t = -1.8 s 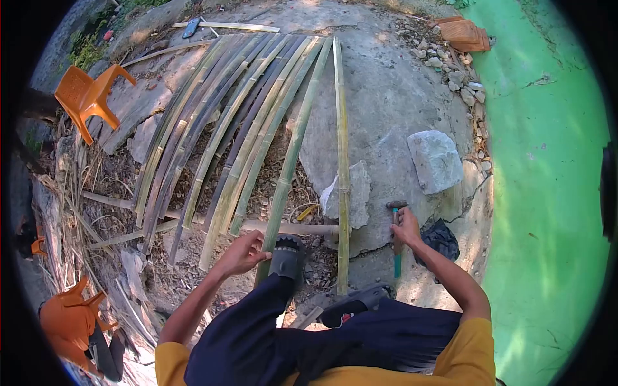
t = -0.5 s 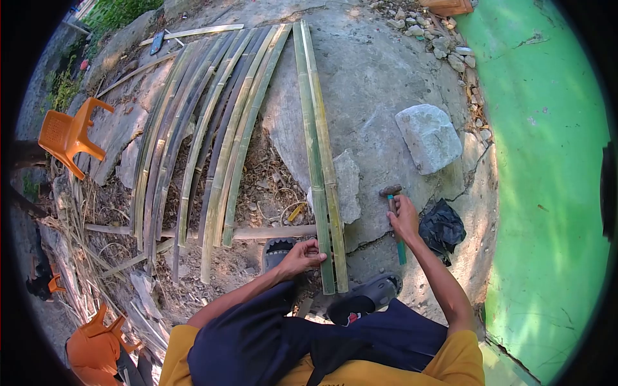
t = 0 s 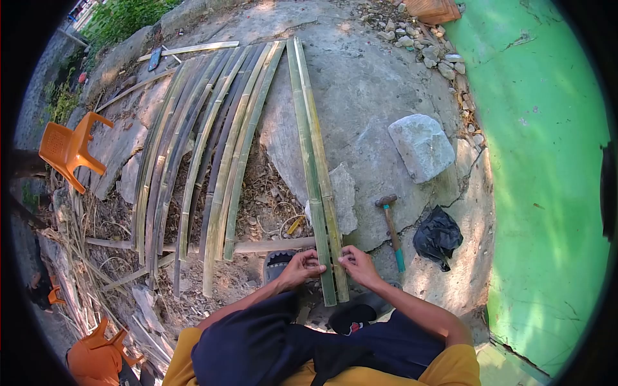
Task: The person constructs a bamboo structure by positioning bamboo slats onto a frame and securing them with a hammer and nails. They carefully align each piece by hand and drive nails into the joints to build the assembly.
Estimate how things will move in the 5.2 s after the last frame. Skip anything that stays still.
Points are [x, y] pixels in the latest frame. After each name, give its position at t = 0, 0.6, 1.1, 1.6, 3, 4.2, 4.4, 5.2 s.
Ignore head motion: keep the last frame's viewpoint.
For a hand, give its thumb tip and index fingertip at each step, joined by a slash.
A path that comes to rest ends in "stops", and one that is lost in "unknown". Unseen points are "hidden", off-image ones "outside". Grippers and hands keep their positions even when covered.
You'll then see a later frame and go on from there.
left hand: [325, 264]/[324, 258] [328, 261]/[328, 253] [331, 256]/[331, 247] [334, 249]/[335, 240] [335, 247]/[336, 242] [329, 244]/[337, 240] [332, 250]/[333, 238] [339, 247]/[338, 238]
right hand: [340, 255]/[342, 250] [340, 253]/[340, 249] [340, 253]/[340, 247] [341, 252]/[343, 247] [431, 144]/[434, 142] [335, 230]/[332, 222] [334, 234]/[329, 225] [342, 226]/[346, 220]

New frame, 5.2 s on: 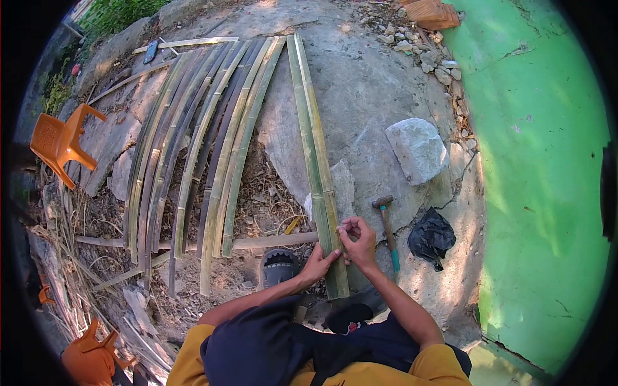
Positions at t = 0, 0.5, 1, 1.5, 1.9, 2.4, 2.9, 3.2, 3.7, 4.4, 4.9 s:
small metal nail: [341, 228] [354, 226] hidden hidden hidden hidden hidden [357, 208] [347, 227] [349, 220] [336, 225]
right hand: [342, 226]/[346, 221] [362, 216]/[357, 211] [356, 212]/[359, 211] [341, 222]/[337, 223] [364, 194]/[372, 190] [351, 207]/[360, 198] [353, 204]/[362, 193] [354, 210]/[355, 206] [341, 226]/[346, 221] [357, 220]/[356, 218] [337, 223]/[342, 215]

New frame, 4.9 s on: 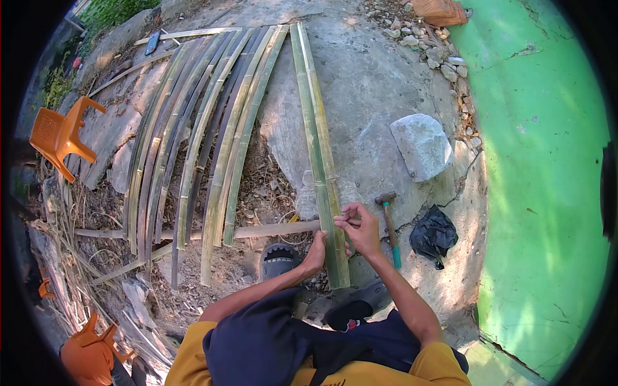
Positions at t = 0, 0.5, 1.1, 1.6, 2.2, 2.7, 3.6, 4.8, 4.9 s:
left hand: [327, 229]/[342, 233] [322, 223]/[335, 221] [327, 228]/[334, 235] [312, 243]/[312, 230] [321, 236]/[319, 225] [324, 237]/[320, 224] [325, 238]/[325, 214] stops

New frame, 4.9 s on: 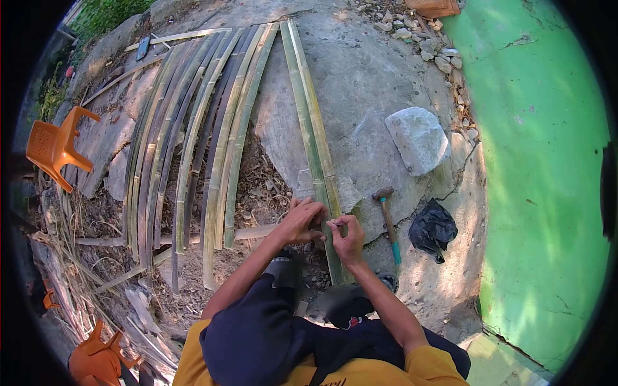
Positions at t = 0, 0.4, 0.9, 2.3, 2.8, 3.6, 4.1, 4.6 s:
hammer with teal handle: [389, 223] [389, 223] [389, 223] [389, 223] [389, 222] [351, 246] [353, 245] [348, 245]
left hand: [321, 236]/[324, 213] [321, 237]/[324, 217] [322, 237]/[324, 217] [322, 225]/[323, 221] stops
right hand: [330, 220]/[338, 219] [330, 224]/[336, 222] [331, 220]/[338, 217] [330, 226]/[331, 223] [384, 216]/[392, 208] [349, 251]/[350, 239] [351, 250]/[352, 237] [347, 248]/[348, 240]

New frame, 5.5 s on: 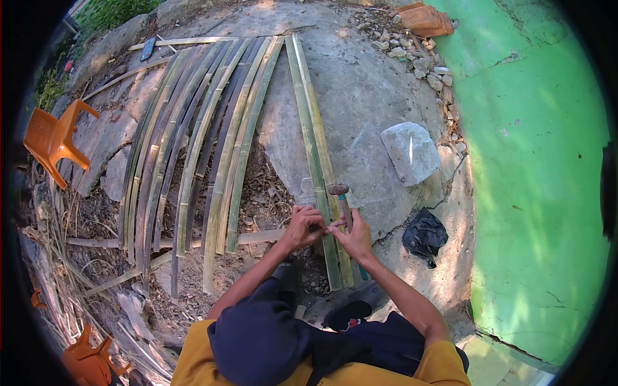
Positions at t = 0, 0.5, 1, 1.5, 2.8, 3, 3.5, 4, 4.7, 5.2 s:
green bamboo slat: [314, 164] [313, 163] [312, 160] [313, 157] [317, 158] [318, 160] [318, 162] [326, 159] [318, 151] [315, 151]
yellowish bamboo slat: [326, 163] [326, 163] [326, 163] [326, 163] [326, 163] [326, 163] [326, 163] [326, 163] [326, 163] [320, 150]
hammer with teal handle: [350, 226] [349, 226] [364, 241] [362, 237] [370, 210] [366, 209] [366, 214] [387, 179] [414, 221] [360, 252]
left hand: [326, 229]/[323, 227] [326, 230]/[324, 225] [327, 231]/[324, 226] [328, 231]/[325, 226] [330, 230]/[328, 226] [330, 229]/[329, 225] [331, 231]/[329, 225] [326, 217]/[324, 212] [306, 191]/[309, 185] [320, 198]/[324, 195]
right hand: [332, 225]/[343, 215] [332, 225]/[343, 214] [353, 228]/[361, 228] [347, 222]/[358, 223] [355, 199]/[365, 194] [352, 200]/[361, 194] [343, 208]/[354, 205] [366, 173]/[370, 171] [393, 210]/[409, 209] [330, 260]/[363, 251]

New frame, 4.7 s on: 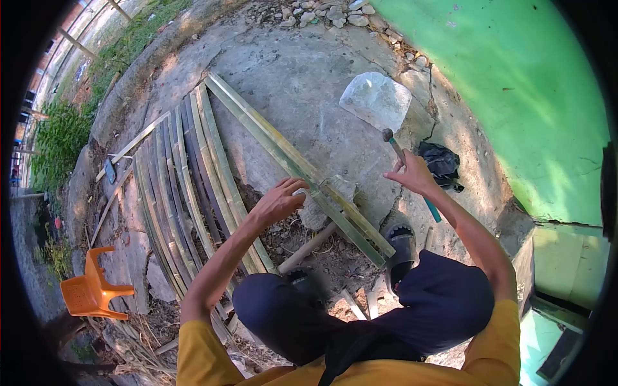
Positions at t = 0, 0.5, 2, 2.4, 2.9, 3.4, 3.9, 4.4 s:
green bamboo slat: [289, 167] [289, 164] [289, 165] [288, 164] [276, 154] [273, 153] [275, 155] [274, 147]
yellowish bamboo slat: [297, 160] [295, 158] [292, 156] [287, 156] [275, 152] [273, 151] [275, 153] [274, 140]
hammer with teal handle: [410, 172] [379, 226] [373, 219] [370, 220] [368, 219] [368, 222] [366, 223] [368, 216]
left hand: [302, 205]/[301, 200] [319, 201]/[320, 197] [246, 193]/[246, 182] [319, 147]/[322, 138] [325, 176]/[326, 171] [322, 163]/[319, 159] [319, 164]/[315, 160] [331, 170]/[327, 166]
right hand: [386, 174]/[401, 162] [358, 247]/[383, 222] [357, 239]/[375, 219] [357, 239]/[375, 220] [357, 237]/[374, 219] [358, 238]/[374, 221] [358, 239]/[373, 222] [358, 239]/[374, 218]

